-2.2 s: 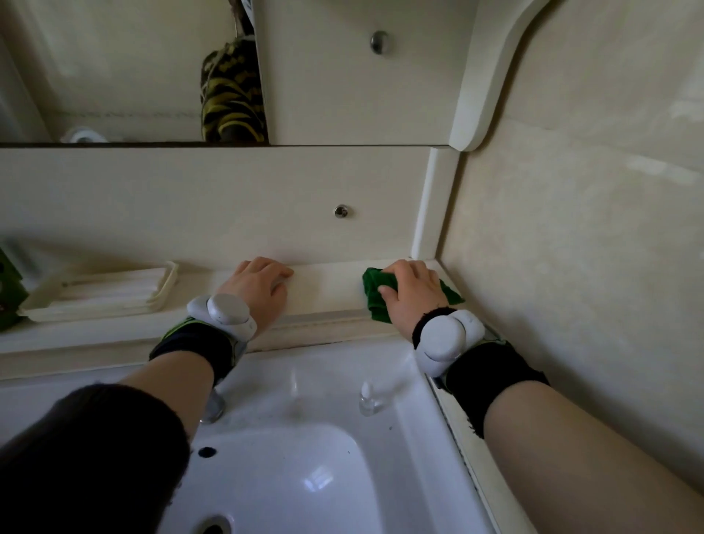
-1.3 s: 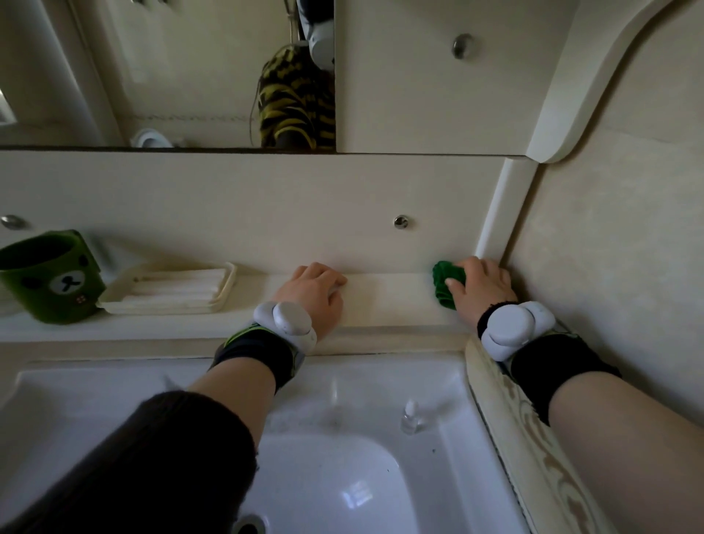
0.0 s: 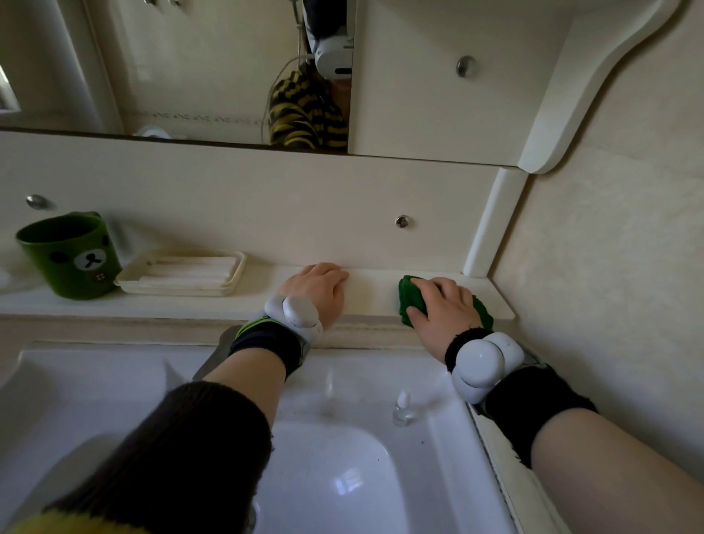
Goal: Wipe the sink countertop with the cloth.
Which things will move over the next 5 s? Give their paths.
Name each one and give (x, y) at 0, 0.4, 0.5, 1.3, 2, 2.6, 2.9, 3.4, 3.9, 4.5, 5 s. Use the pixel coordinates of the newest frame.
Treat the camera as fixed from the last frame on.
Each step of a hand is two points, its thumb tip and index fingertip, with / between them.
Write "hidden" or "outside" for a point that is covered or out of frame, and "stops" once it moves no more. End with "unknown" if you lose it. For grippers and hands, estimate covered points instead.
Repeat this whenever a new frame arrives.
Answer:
green cloth: (416, 297) (391, 301) (386, 301) (328, 303) (295, 277) (286, 281) (273, 295) (269, 280) (267, 274) (256, 300) (269, 286)
cream soap dish: (181, 273) (181, 273) (181, 273) (181, 273) (181, 273) (181, 273) (181, 273) (181, 273) (181, 273) (181, 273) (196, 280)
left hand: (342, 276)/(346, 266) (340, 281)/(343, 264) (342, 285)/(344, 265) (293, 292)/(296, 257) (251, 302)/(229, 235) (233, 301)/(214, 237) (231, 302)/(217, 239) (234, 303)/(219, 240) (234, 301)/(218, 239) (221, 308)/(219, 236) (223, 322)/(216, 263)
right hand: (409, 303)/(411, 277) (386, 305)/(388, 278) (380, 305)/(382, 278) (323, 307)/(326, 281) (293, 278)/(290, 261) (283, 283)/(279, 266) (270, 296)/(265, 277) (264, 281)/(263, 263) (262, 275)/(263, 259) (254, 299)/(249, 279) (263, 285)/(264, 265)

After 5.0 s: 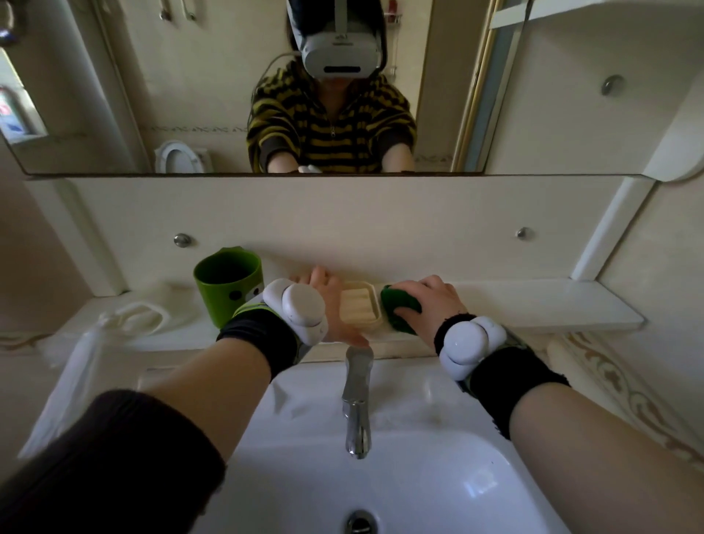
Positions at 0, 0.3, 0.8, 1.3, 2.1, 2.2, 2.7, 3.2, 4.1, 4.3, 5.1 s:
green cloth: (399, 305) (393, 294) (389, 300) (376, 310) (356, 302) (355, 309) (339, 310) (325, 292) (305, 307) (296, 296) (287, 317)
cream soap dish: (339, 305) (340, 310) (338, 332) (313, 353) (277, 379) (279, 378) (276, 372) (250, 381) (240, 385) (235, 386) (222, 403)
left hand: (370, 344)/(340, 285) (369, 348)/(337, 291) (373, 372)/(338, 302) (349, 391)/(313, 311) (307, 409)/(281, 318) (309, 407)/(283, 320) (308, 401)/(281, 316) (284, 409)/(253, 328) (277, 411)/(247, 329) (270, 411)/(241, 329) (263, 426)/(231, 342)
right hand: (396, 305)/(388, 285) (388, 294)/(384, 275) (386, 301)/(379, 282) (371, 312)/(364, 293) (354, 304)/(349, 286) (351, 310)/(346, 291) (334, 311)/(329, 292) (322, 293)/(319, 276) (301, 309)/(298, 288) (294, 298)/(290, 280) (282, 319)/(279, 299)

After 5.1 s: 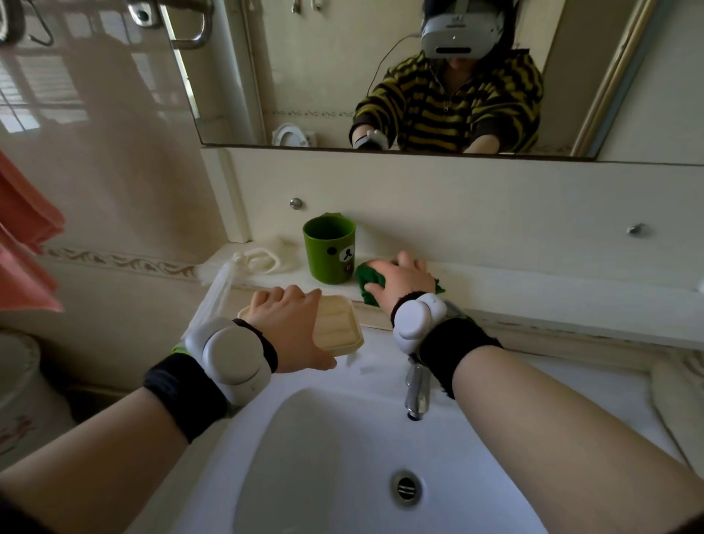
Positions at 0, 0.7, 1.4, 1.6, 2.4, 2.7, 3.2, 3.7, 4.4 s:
green cloth: (371, 279) (434, 294) (529, 279) (542, 276) (523, 258) (471, 247) (384, 252) (363, 253) (328, 275)
cream soap dish: (317, 326) (372, 315) (446, 285) (458, 283) (461, 271) stops
green bear cup: (330, 248) (330, 248) (330, 248) (330, 248) (330, 248) (330, 248) (330, 248) (322, 233) (262, 231)
left hand: (342, 356)/(325, 288) (395, 348)/(379, 284) (467, 322)/(444, 266) (486, 317)/(456, 266) (491, 280)/(474, 233) (439, 237)/(436, 217) (354, 239)/(335, 203) (341, 236)/(318, 196) (285, 230)/(257, 192)
right hand: (366, 279)/(366, 263) (431, 297)/(425, 270) (526, 280)/(519, 255) (537, 277)/(531, 250) (517, 257)/(511, 232) (467, 248)/(459, 222) (380, 252)/(372, 229) (360, 253)/(353, 230) (338, 271)/(321, 257)

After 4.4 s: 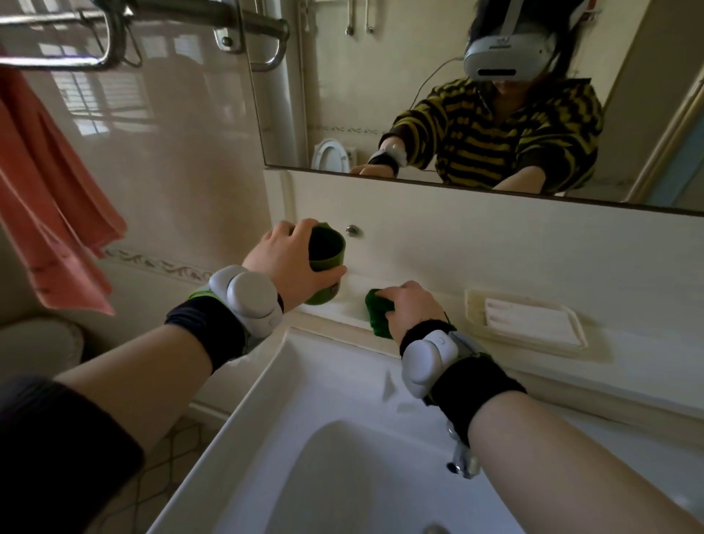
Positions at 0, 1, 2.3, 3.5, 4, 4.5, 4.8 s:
green cloth: (380, 309) (376, 296) (355, 286) (350, 281) (343, 294) (344, 308) (356, 313)
green bear cup: (322, 262) (280, 240) (273, 223) (271, 226) (277, 238) (306, 245) (332, 253)
left hand: (345, 262)/(319, 219) (308, 246)/(299, 200) (296, 229)/(289, 184) (292, 232)/(285, 187) (297, 242)/(290, 195) (326, 251)/(320, 201) (350, 258)/(343, 210)
right hand: (391, 306)/(373, 288) (382, 303)/(372, 283) (361, 293)/(350, 273) (354, 286)/(349, 267) (348, 298)/(343, 278) (349, 310)/(345, 286) (363, 317)/(357, 290)

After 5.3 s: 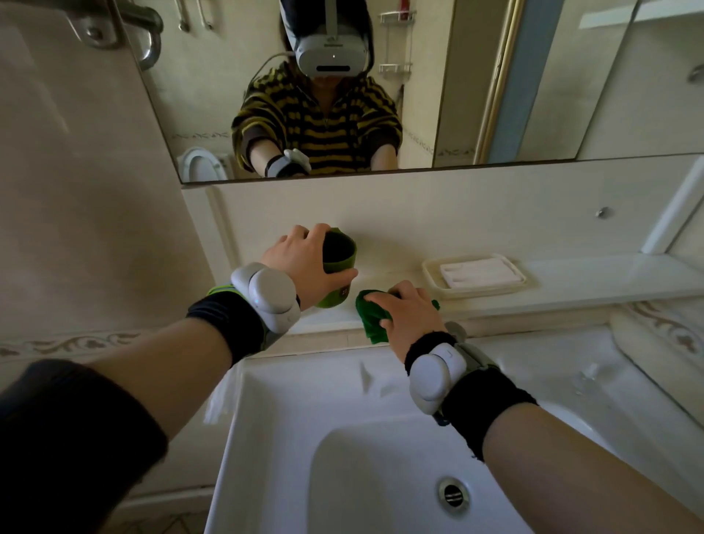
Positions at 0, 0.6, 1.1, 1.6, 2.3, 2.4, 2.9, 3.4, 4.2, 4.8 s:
green cloth: (372, 315) (393, 321) (379, 326) (320, 339) (279, 318) (279, 311) (278, 290) (266, 315) (250, 298) (242, 304)
green bear cup: (336, 266) (365, 273) stops
white mesh net with ring handle: (222, 396) (222, 396) (222, 396) (222, 396) (179, 313) (168, 313) (144, 313) (138, 325) (127, 325) (87, 342)
left hand: (356, 264)/(329, 225) (387, 270)/(354, 237) (362, 251)/(328, 221) (298, 316)/(273, 279) (216, 286)/(211, 282) (207, 286)/(202, 279) (188, 285)/(182, 276) (188, 289)/(181, 283) (174, 295)/(166, 288) (141, 309)/(135, 302)
right hand: (385, 317)/(366, 291) (409, 317)/(384, 294) (392, 320)/(368, 297) (331, 332)/(310, 312) (294, 316)/(270, 299) (294, 310)/(270, 292) (295, 291)/(271, 277) (282, 316)/(256, 300) (268, 299)/(240, 292) (263, 305)/(234, 293)

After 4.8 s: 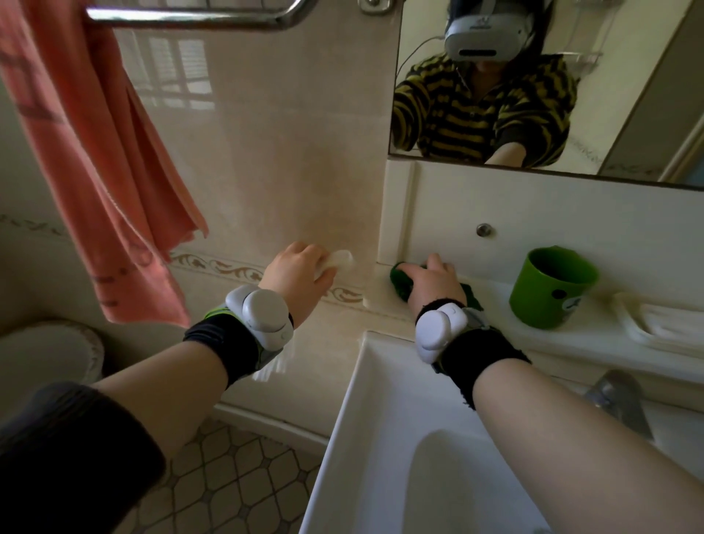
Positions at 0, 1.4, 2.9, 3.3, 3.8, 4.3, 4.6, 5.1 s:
green cloth: (403, 281) (381, 274) (427, 315) (465, 325) (484, 341) (512, 356) (556, 370) outside
white mesh net with ring handle: (313, 281) (311, 281) (409, 274) (451, 281) (474, 293) (456, 316) stops
left hand: (334, 262)/(326, 254) (330, 265)/(322, 259) (414, 267)/(413, 257) (450, 276)/(451, 264) (487, 292)/(480, 269) (495, 277)/(484, 267) (550, 277)/(543, 266) (703, 308)/(690, 287)
right hand: (425, 288)/(396, 269) (399, 280)/(374, 265) (440, 320)/(417, 296) (474, 323)/(449, 304) (497, 342)/(474, 312) (526, 359)/(503, 322) (574, 377)/(546, 332) outside

